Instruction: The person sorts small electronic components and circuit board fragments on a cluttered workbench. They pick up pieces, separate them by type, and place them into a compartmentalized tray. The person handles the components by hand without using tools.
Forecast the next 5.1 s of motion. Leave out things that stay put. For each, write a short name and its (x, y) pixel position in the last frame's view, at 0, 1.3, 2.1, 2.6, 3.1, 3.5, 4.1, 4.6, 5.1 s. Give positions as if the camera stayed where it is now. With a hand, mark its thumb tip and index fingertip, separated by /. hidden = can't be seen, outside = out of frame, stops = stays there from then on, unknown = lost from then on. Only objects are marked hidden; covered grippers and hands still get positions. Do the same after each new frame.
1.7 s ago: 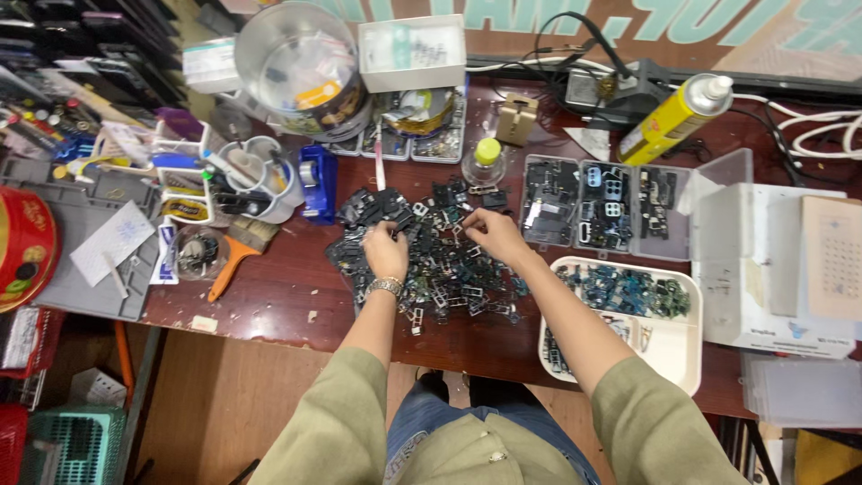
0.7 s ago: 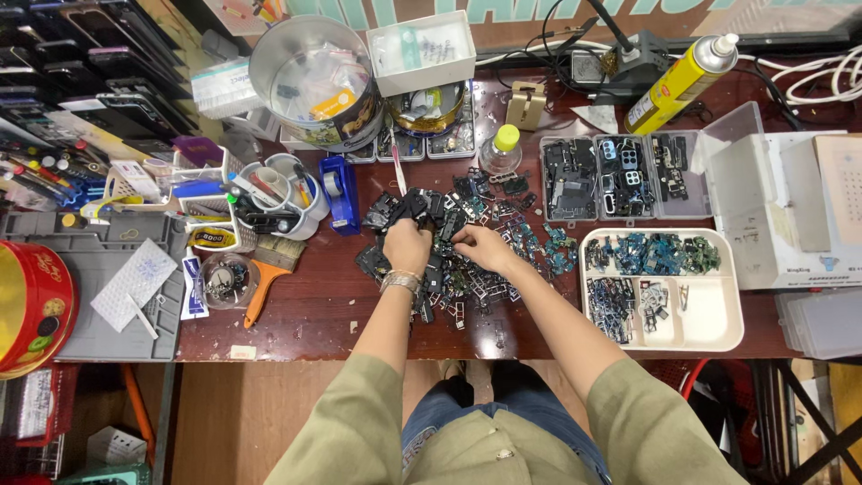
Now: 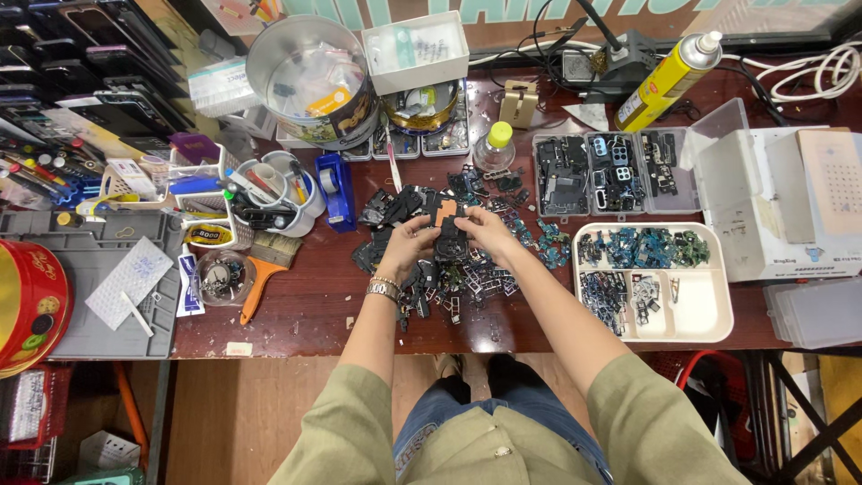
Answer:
black phone board cover with copper patch and white label: (450, 229) (493, 205) (555, 191) (559, 183) (567, 184) stops
black phone board cover with white dot: hidden hidden hidden hidden (412, 198) (412, 198) (427, 206) (434, 203) (448, 203)
phone cover piece with gray foil: hidden hidden hidden hidden hidden hidden (445, 220) (474, 214) (500, 207)
left hand: (437, 231)/(435, 219) (478, 222)/(480, 208) (543, 213)/(533, 197) (542, 207)/(537, 190) (405, 219)/(401, 213) (405, 219)/(379, 190) (415, 205)/(420, 201) (422, 204)/(428, 194) (450, 208)/(442, 190)
right hand: (458, 222)/(456, 219) (517, 205)/(518, 190) (570, 196)/(573, 186) (570, 192)/(573, 169) (473, 214)/(469, 204) (462, 227)/(459, 218) (458, 206)/(455, 195) (487, 197)/(482, 198) (514, 207)/(519, 188)

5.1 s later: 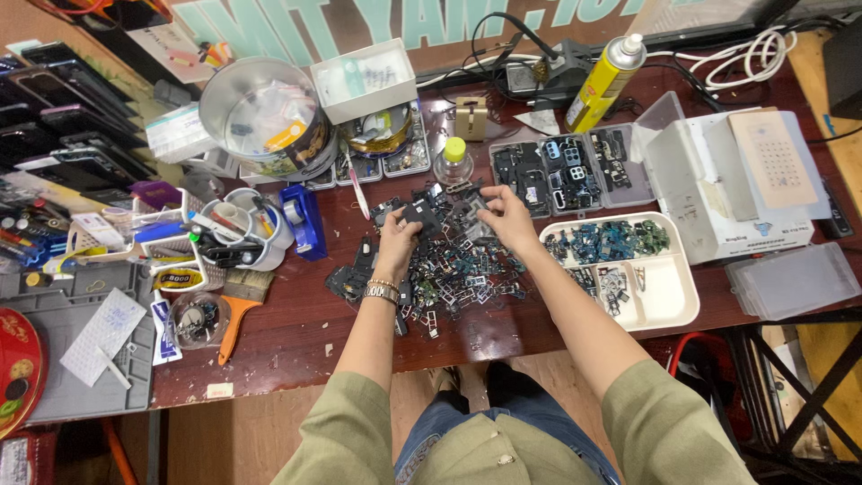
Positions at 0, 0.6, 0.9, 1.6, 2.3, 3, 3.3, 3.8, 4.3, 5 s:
black phone board cover with white dot: (419, 217) (504, 217) (526, 183) (531, 180) (537, 195) (537, 195) (537, 195) (537, 195) hidden hidden
phone cover piece with gray foil: (467, 216) (515, 240) (527, 204) (522, 187) (516, 168) stops
flat black phone board cover: hidden hidden hidden hidden hidden (379, 262) (381, 268) (420, 247) (498, 225) (531, 191)
left hand: (420, 221)/(411, 205) (504, 221)/(489, 199) (512, 192)/(503, 183) (513, 194)/(518, 166) (407, 241)/(401, 227) (379, 288)/(368, 269) (382, 286)/(374, 269) (405, 251)/(407, 246) (461, 237)/(463, 229) (505, 214)/(502, 199)
right hand: (480, 214)/(483, 195) (519, 217)/(516, 214) (541, 183)/(543, 181) (542, 188)/(534, 161) (441, 235)/(437, 227) (415, 293)/(397, 262) (426, 272)/(424, 260) (436, 243)/(433, 235) (510, 224)/(506, 214) (539, 203)/(535, 188)

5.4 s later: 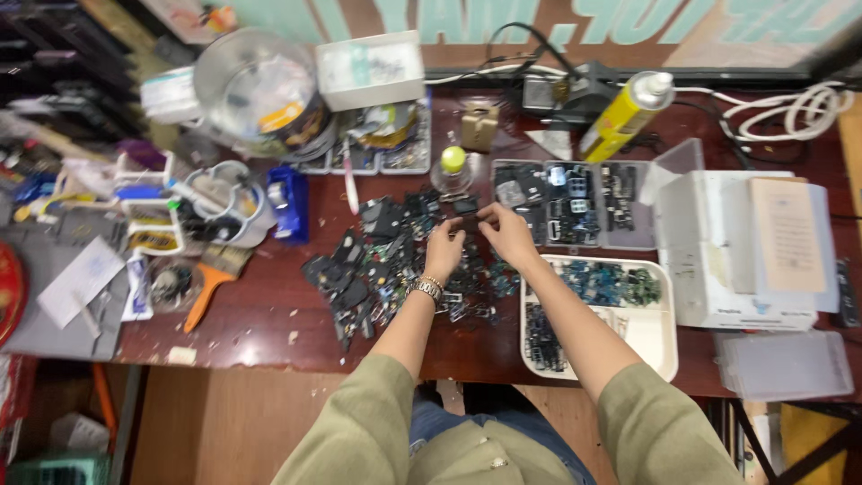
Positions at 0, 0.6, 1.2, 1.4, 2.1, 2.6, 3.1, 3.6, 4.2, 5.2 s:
small black phone component: hidden (345, 250) (356, 250) (355, 252) (386, 246) (407, 249) (415, 253) (433, 232) (533, 254) (620, 234)
black plastic phone cover plate: hidden hidden hidden hidden hidden (355, 260) (357, 260) (411, 221) (526, 224) (530, 226)
left hand: (461, 232)/(458, 221) (353, 273)/(327, 250) (363, 256)/(343, 244) (355, 253)/(343, 242) (372, 248)/(379, 245) (359, 272)/(337, 246) (361, 264)/(353, 258) (406, 241)/(411, 241) (513, 246)/(515, 242) (595, 233)/(593, 233)
right hand: (482, 225)/(483, 215) (391, 266)/(391, 259) (396, 272)/(396, 265) (399, 273)/(400, 266) (389, 245)/(386, 243) (406, 240)/(403, 245) (417, 246)/(415, 250) (433, 239)/(428, 223) (542, 237)/(529, 240) (610, 239)/(611, 230)

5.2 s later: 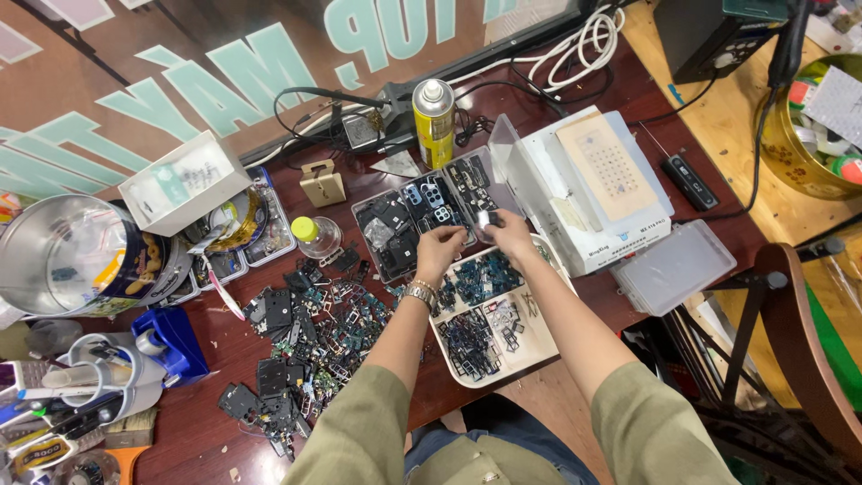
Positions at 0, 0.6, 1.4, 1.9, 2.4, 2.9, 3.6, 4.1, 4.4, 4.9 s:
small black phone component: (490, 218) (441, 230) hidden hidden hidden hidden hidden hidden hidden hidden
large black phone board cover: hidden hidden (270, 388) (254, 385) (293, 338) (357, 272) (381, 244) stops
left hand: (463, 233)/(464, 232) (426, 249)/(429, 245) (294, 390)/(258, 377) (234, 370)/(247, 347) (283, 340)/(293, 331) (342, 283)/(356, 275) (381, 263)/(379, 251) (342, 285)/(343, 276) (295, 328)/(296, 320) (293, 393)/(255, 381)
right hand: (483, 228)/(482, 219) (436, 238)/(438, 221) (307, 337)/(304, 333) (292, 350)/(289, 340) (309, 335)/(314, 308) (382, 279)/(378, 259) (399, 263)/(383, 240) (353, 284)/(347, 269) (315, 331)/(311, 316) (314, 350)/(310, 334)

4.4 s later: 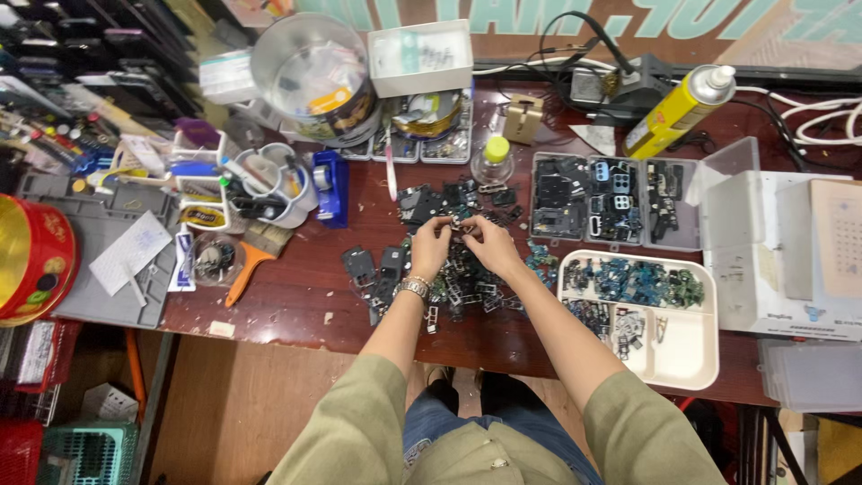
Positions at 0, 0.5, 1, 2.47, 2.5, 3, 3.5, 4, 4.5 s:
squarish black phone board cover: (392, 260) (403, 259) (442, 235) (555, 210) (556, 209) (553, 209) (553, 209) hidden hidden
dark gray phone cover with camera cutout: (358, 264) (358, 264) (358, 264) (358, 264) (358, 264) (358, 264) (358, 264) (364, 259) (373, 248)
left hand: (447, 226)/(448, 220) (408, 277)/(384, 249) (440, 260)/(430, 231) (538, 225)/(543, 207) (538, 226)/(544, 206) (524, 229)/(521, 205) (409, 243)/(407, 232) (356, 256)/(344, 253) (368, 248)/(365, 246)
right hand: (465, 238)/(466, 224) (454, 253)/(456, 239) (459, 236)/(456, 229) (583, 217)/(585, 205) (581, 219)/(583, 207) (559, 218)/(561, 209) (443, 237)/(443, 230) (386, 250)/(386, 245) (388, 244)/(388, 233)

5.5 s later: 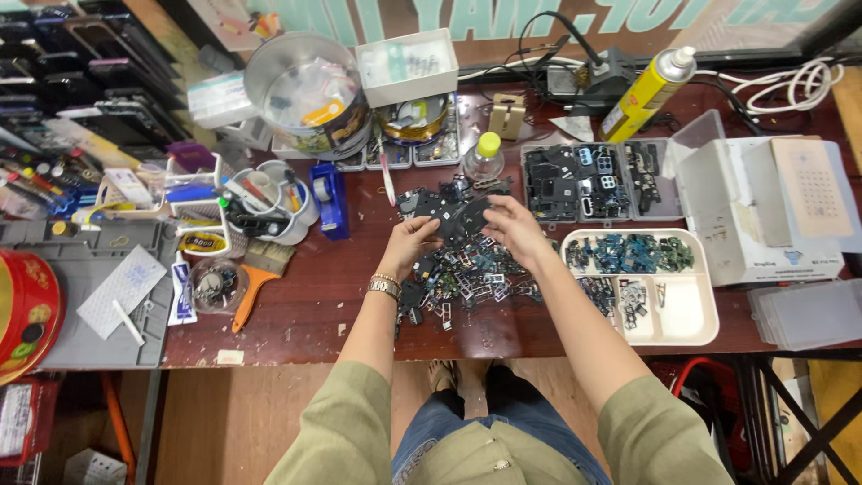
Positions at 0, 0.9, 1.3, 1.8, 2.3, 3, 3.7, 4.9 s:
dark gray phone cover with camera cutout: (469, 218) (538, 233) (571, 222) (588, 208) (592, 193) (563, 159) (550, 165) (550, 165)
black phone cover with small white sticker: (446, 221) (525, 222) (536, 215) (545, 201) (553, 168) hidden hidden hidden
left hand: (436, 222)/(440, 223) (514, 229)/(513, 221) (517, 221)/(515, 213) (527, 203)/(525, 195) (539, 169)/(529, 162) (536, 176)/(537, 165) (454, 215)/(454, 211) (406, 250)/(401, 240)
right hand: (490, 213)/(487, 199) (545, 226)/(544, 218) (576, 214)/(573, 205) (583, 209)/(571, 196) (592, 191)/(593, 182) (568, 177)/(574, 162) (483, 211)/(480, 206) (431, 256)/(428, 243)

